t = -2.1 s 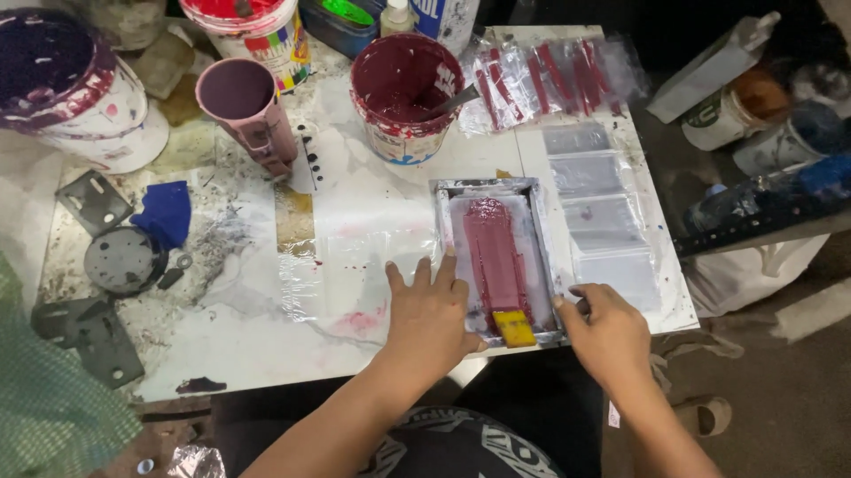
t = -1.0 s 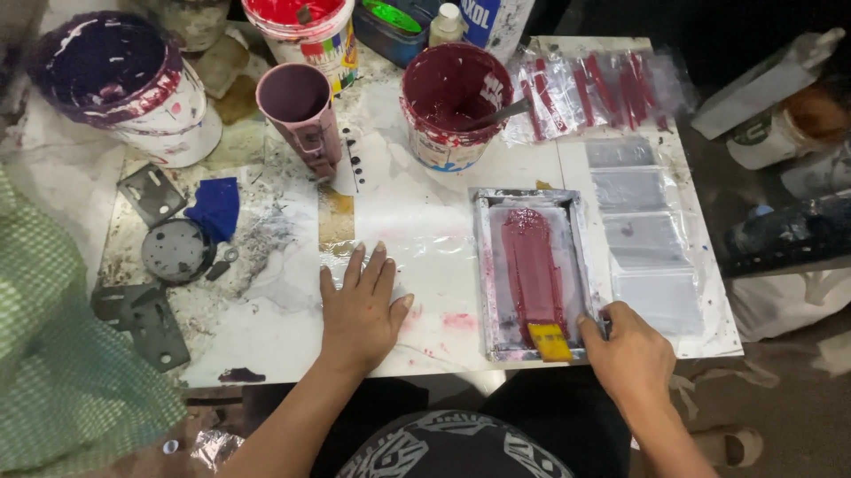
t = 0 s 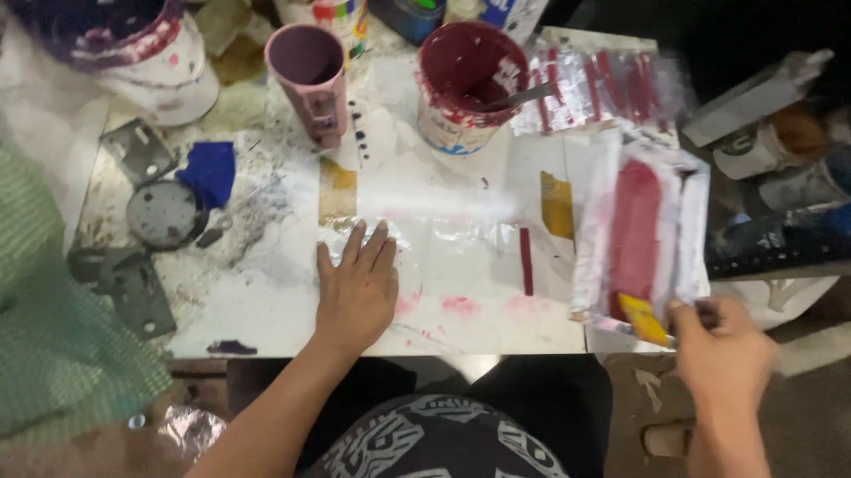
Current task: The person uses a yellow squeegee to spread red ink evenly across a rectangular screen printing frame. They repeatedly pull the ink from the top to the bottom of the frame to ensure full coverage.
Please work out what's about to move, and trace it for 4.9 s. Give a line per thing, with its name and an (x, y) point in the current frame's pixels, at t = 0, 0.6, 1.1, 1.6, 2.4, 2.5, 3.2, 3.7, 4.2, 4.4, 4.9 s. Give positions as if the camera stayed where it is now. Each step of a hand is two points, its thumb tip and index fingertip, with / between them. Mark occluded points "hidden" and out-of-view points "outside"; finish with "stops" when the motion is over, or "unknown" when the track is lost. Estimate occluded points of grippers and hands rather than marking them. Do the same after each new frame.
rectangular screen printing frame: (641, 239) (528, 262) (498, 262) (482, 266) (466, 262) stops
yellow squeegee: (642, 319) (540, 337) (509, 338) (491, 340) (477, 334) stops
left hand: (389, 271)/(392, 244) (389, 266)/(380, 232) (459, 302)/(435, 289) (441, 301)/(419, 300) (416, 297)/(401, 301) stops
right hand: (679, 304)/(693, 306) (580, 314)/(592, 316) (550, 314)/(564, 316) (533, 315)/(547, 317) (568, 300)/(550, 274) (568, 299)/(550, 275) (564, 298)/(551, 273) (577, 298)/(563, 273) (577, 280)/(558, 257) (575, 281)/(561, 256) (584, 280)/(560, 257)

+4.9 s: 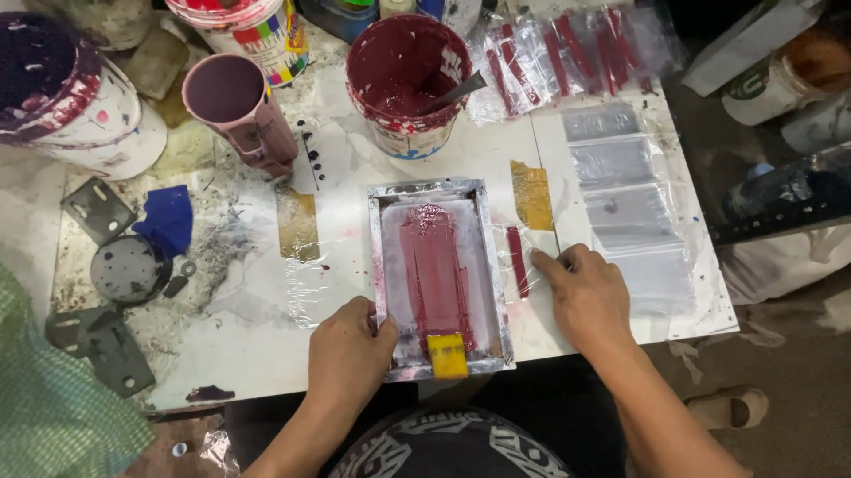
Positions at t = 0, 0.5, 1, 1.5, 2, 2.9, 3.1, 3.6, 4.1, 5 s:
rectangular screen printing frame: (437, 276) (441, 277) (435, 278) (438, 277) (437, 276) (453, 272) (458, 270) (463, 270) (465, 266) (470, 263)
yellow squeegee: (447, 355) (447, 355) (447, 355) (447, 355) (447, 355) (466, 350) (471, 347) (478, 345) (480, 343) (483, 339)
clear plastic sheet with red stripe: (517, 262) (513, 265) (520, 260) (532, 253) stops
left hand: (388, 322)/(373, 327) (388, 323)/(374, 336) (384, 327)/(371, 319) (386, 326)/(372, 317) (384, 323)/(372, 327) (404, 318)/(389, 324) (409, 315)/(395, 328) (417, 313)/(400, 328) (416, 312)/(398, 328) (421, 309)/(407, 304)
right hand: (566, 274)/(537, 253) (529, 230)/(524, 213) (535, 225)/(540, 226) (554, 217)/(552, 216) (572, 249)/(558, 232) (576, 295)/(563, 268) (565, 325)/(562, 306) (540, 353)/(542, 330) (540, 349)/(543, 330) (542, 344)/(546, 323)

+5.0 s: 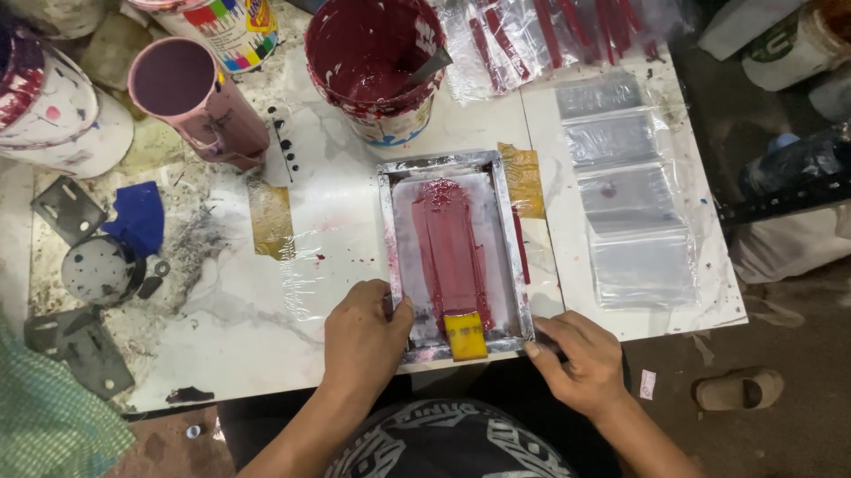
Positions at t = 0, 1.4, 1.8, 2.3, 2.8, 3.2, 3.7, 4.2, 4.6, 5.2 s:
left hand: (403, 304)/(390, 298) (402, 305)/(389, 300) (404, 305)/(389, 298) (403, 305)/(389, 298) (403, 305)/(390, 309) (404, 304)/(390, 310) (403, 305)/(389, 312) (407, 306)/(391, 302) (411, 305)/(388, 295) (410, 302)/(396, 261)
right hand: (528, 341)/(533, 319) (529, 336)/(533, 316) (529, 335)/(532, 317) (529, 336)/(532, 319) (530, 333)/(533, 317) (530, 333)/(533, 319) (531, 332)/(532, 318) (527, 328)/(529, 323) (525, 330)/(521, 304) (525, 334)/(521, 306)

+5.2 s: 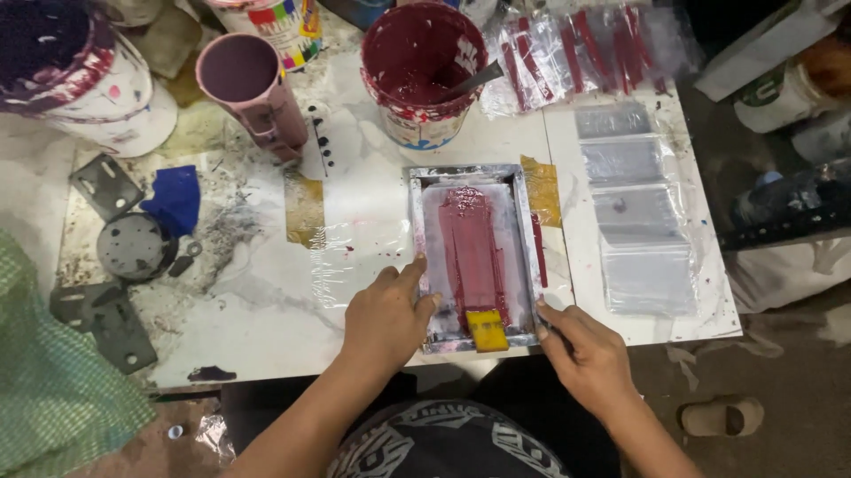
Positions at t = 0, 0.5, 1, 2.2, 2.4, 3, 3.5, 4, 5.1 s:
left hand: (434, 296)/(422, 257) (430, 298)/(418, 248) (428, 302)/(412, 297) (435, 301)/(415, 263) (435, 300)/(415, 259) (438, 301)/(419, 251) (458, 310)/(425, 250) (457, 353)/(426, 256) (454, 353)/(424, 267)
right hand: (543, 331)/(540, 305) (543, 331)/(551, 302) (543, 326)/(548, 306) (541, 330)/(549, 306) (541, 329)/(548, 304) (539, 332)/(543, 305) (538, 329)/(539, 304) (481, 348)/(481, 330) (498, 325)/(503, 328)

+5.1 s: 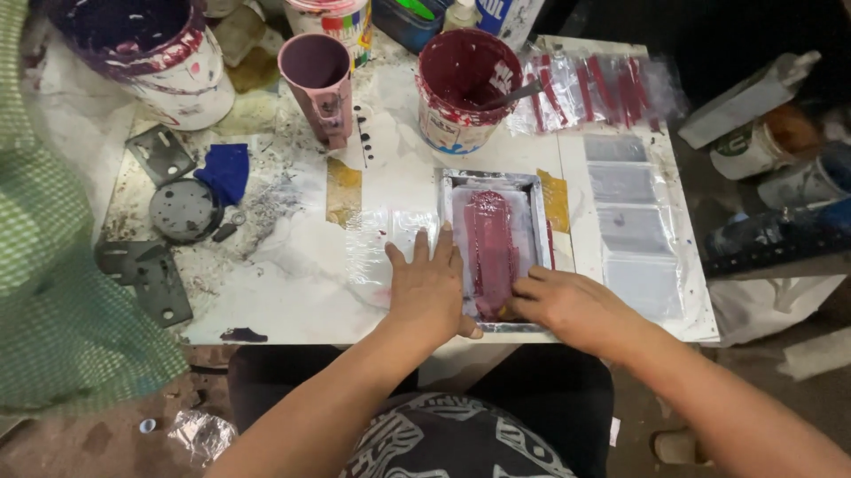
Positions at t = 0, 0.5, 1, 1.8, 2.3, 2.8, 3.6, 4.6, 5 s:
yellow squeegee: (508, 309) (503, 202) (497, 204) (503, 291) (492, 210) (501, 254) (501, 278) (504, 278) (492, 213)
right hand: (518, 311)/(520, 315) (514, 207)/(509, 198) (508, 206)/(505, 202) (521, 296)/(514, 295) (499, 210)/(500, 208) (509, 255)/(506, 249) (510, 277)/(506, 275) (513, 275)/(512, 273) (498, 216)/(497, 211)

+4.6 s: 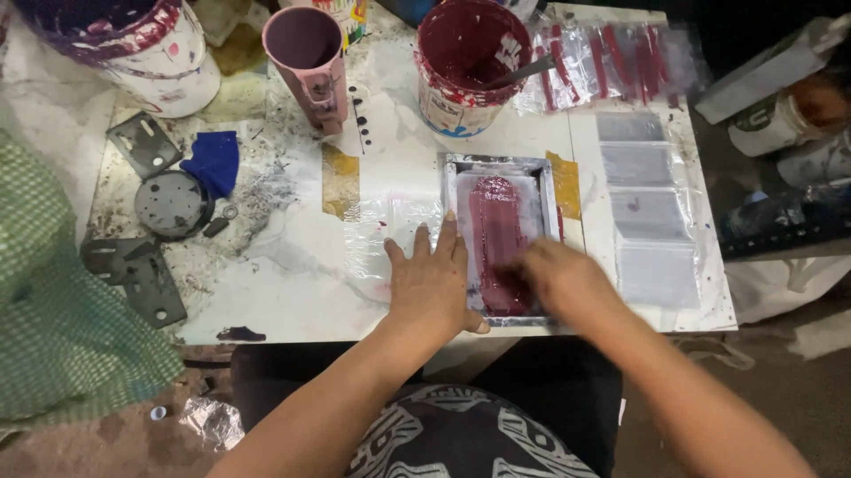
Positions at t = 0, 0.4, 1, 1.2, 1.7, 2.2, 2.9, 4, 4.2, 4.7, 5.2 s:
yellow squeegee: (512, 268) (498, 199) (509, 283) (508, 227) (496, 275) (517, 202) (500, 202) (498, 185) (495, 192) (501, 269) (504, 283)
right hand: (522, 267)/(521, 264) (505, 203)/(503, 198) (526, 291)/(517, 286) (518, 230)/(515, 221) (509, 281)/(501, 278) (525, 205)/(522, 197) (508, 205)/(506, 199) (503, 187)/(502, 184) (501, 201)/(501, 199) (510, 277)/(510, 276) (510, 290)/(507, 289)

